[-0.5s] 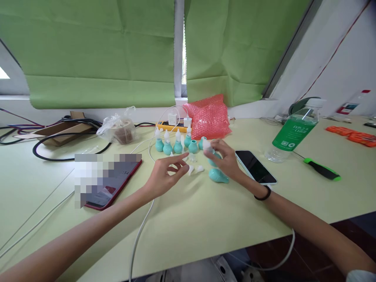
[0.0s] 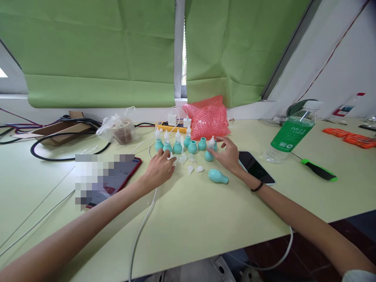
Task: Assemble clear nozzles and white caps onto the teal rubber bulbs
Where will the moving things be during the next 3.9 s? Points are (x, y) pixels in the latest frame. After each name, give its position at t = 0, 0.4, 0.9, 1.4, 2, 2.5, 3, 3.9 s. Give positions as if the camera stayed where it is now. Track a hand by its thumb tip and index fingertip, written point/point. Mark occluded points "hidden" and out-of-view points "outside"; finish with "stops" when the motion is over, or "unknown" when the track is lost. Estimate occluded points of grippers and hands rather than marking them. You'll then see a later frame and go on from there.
white cone cap: (200, 168) (200, 168) (201, 171) (196, 178) (195, 175) (194, 172) hidden hidden
clear plastic nozzle: (192, 158) (192, 158) (192, 158) (192, 158) (192, 160) (192, 161) (186, 185) (190, 184)
left hand: (175, 165)/(177, 160) (168, 166)/(173, 161) (173, 168)/(177, 167) (166, 173)/(166, 174) (172, 174)/(176, 177) (179, 172)/(180, 171) (183, 183)/(185, 180) (188, 181)/(191, 182)
right hand: (211, 147)/(217, 139) (200, 174)/(199, 168) (202, 174)/(201, 171) (197, 179)/(194, 177) (196, 170)/(190, 160) (196, 168)/(193, 161) (189, 189)/(187, 182) (190, 188)/(190, 184)

